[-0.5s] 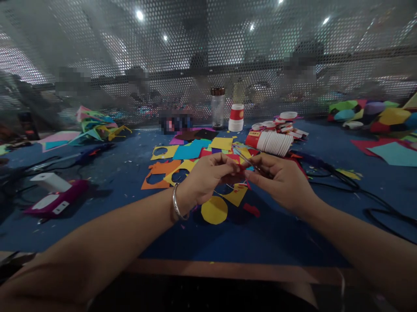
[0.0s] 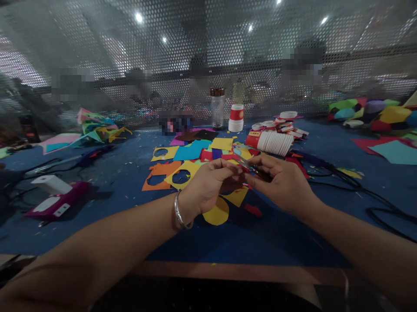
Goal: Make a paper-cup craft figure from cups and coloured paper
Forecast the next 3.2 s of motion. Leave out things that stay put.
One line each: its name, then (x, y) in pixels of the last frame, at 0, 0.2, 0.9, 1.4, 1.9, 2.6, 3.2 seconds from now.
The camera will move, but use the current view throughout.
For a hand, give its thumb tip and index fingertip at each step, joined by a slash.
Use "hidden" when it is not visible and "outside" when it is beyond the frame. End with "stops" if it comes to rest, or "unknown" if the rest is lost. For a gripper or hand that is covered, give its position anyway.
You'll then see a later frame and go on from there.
small metal scissors: (250, 166) (248, 168) (248, 171) (252, 160) (255, 160) (254, 158) (248, 164)
small red paper piece: (240, 168) (237, 171) (236, 172) (242, 169) (241, 169) (235, 162) (235, 160)
left hand: (240, 170)/(236, 172) (242, 171)/(236, 169) (240, 171)/(235, 168) (245, 171)/(238, 166) (245, 170)/(238, 169) (238, 165)/(231, 166) (237, 164)/(230, 162)
right hand: (241, 177)/(242, 171) (242, 177)/(241, 172) (243, 177)/(239, 172) (244, 171)/(244, 172) (242, 171)/(245, 169) (242, 163)/(247, 170) (240, 166)/(243, 177)

